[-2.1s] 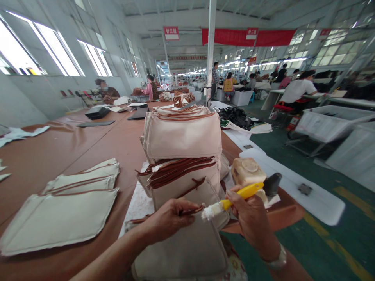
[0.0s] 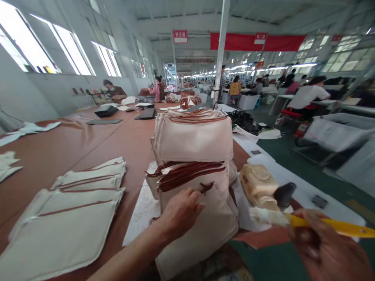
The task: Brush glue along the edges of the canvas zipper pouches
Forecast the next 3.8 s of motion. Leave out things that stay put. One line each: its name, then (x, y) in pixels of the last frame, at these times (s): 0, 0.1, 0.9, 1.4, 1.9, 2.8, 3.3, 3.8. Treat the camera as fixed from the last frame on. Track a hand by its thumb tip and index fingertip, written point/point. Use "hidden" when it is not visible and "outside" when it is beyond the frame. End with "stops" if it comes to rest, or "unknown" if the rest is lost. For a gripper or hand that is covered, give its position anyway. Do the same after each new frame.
yellow-handled glue brush: (305, 222) (309, 225) (309, 228) (260, 201) (279, 196) outside (350, 232) (278, 225)
cream canvas zipper pouch: (196, 230) (202, 229) (201, 233) (216, 258) (223, 265) outside (193, 239) (183, 245)
left hand: (198, 205)/(197, 200) (210, 199)/(210, 191) (211, 197)/(208, 200) (226, 225)/(229, 226) (230, 232)/(230, 239) (292, 222)/(267, 224) (213, 207)/(208, 207) (213, 215)/(209, 212)
right hand: (303, 213)/(298, 216) (306, 215)/(301, 220) (303, 218)/(298, 220) (257, 191)/(255, 198) (268, 189)/(264, 196) outside (351, 219)/(344, 223) (278, 217)/(274, 223)

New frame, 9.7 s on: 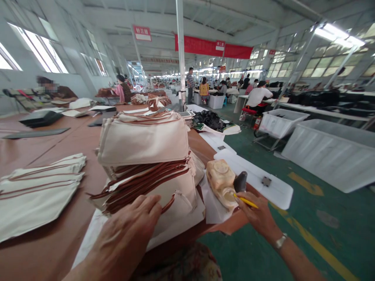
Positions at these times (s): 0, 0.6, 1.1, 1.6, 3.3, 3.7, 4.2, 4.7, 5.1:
yellow-handled glue brush: (245, 201) (253, 226) (257, 206) (220, 191) (276, 204) (235, 208) (227, 208) (206, 198) (208, 199)
cream canvas zipper pouch: (166, 220) (162, 218) (148, 242) (149, 243) (150, 247) (138, 260) (154, 259) (171, 273) (173, 271)
left hand: (149, 221)/(163, 215) (172, 202)/(175, 201) (171, 209)/(176, 209) (173, 214)/(178, 216) (127, 273)/outside (145, 210)/(148, 209) (168, 210)/(164, 216) (183, 236)/(176, 249) (182, 237)/(169, 247)
right hand: (241, 201)/(238, 197) (247, 224)/(240, 215) (253, 204)/(251, 204) (214, 188)/(215, 191) (277, 196)/(276, 203) (234, 202)/(241, 209) (226, 202)/(233, 215) (201, 192)/(203, 198) (206, 193)/(205, 199)

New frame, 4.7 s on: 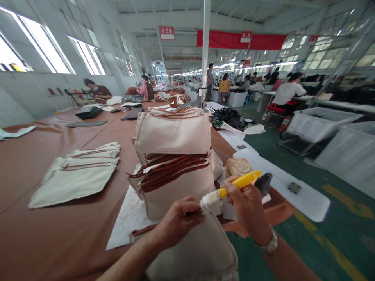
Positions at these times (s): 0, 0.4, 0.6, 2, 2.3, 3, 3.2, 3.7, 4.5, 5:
yellow-handled glue brush: (230, 188) (232, 189) (246, 182) hidden hidden (295, 200) (303, 193) (288, 197) (263, 220) (295, 226)
cream canvas zipper pouch: (193, 248) (194, 247) (200, 251) (49, 191) stops
cream canvas zipper pouch: (173, 134) (173, 134) (173, 134) (173, 134) (173, 134) (178, 150) (175, 230) (192, 269) (184, 239) (204, 258)
left hand: (206, 218)/(199, 228) (205, 220)/(193, 226) (206, 226)/(196, 234) (80, 139)/(81, 141) (174, 124)/(173, 121) (203, 133)/(196, 139) (212, 200)/(206, 202) (218, 246)/(225, 236) (205, 239)/(192, 239) (241, 249)/(211, 232)
right hand: (226, 182)/(226, 189) (231, 183)/(229, 189) (239, 175)/(238, 184) unknown

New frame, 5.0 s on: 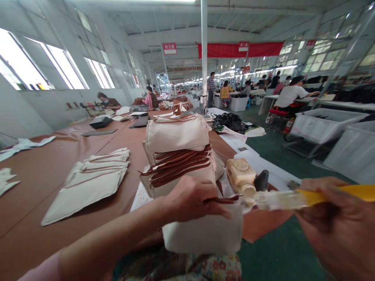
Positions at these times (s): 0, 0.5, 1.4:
yellow-handled glue brush: (273, 201) (300, 206) (236, 191)
cream canvas zipper pouch: (202, 226) (173, 221) (172, 231)
left hand: (229, 217)/(207, 207) (192, 202)/(181, 206) (179, 193)/(173, 195)

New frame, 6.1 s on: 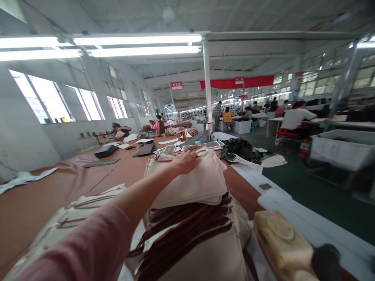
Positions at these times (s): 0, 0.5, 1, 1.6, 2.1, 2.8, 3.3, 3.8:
cream canvas zipper pouch: (187, 181) (193, 183) outside outside outside outside hidden outside
left hand: (200, 159)/(197, 159) (208, 158)/(205, 158) outside outside unknown

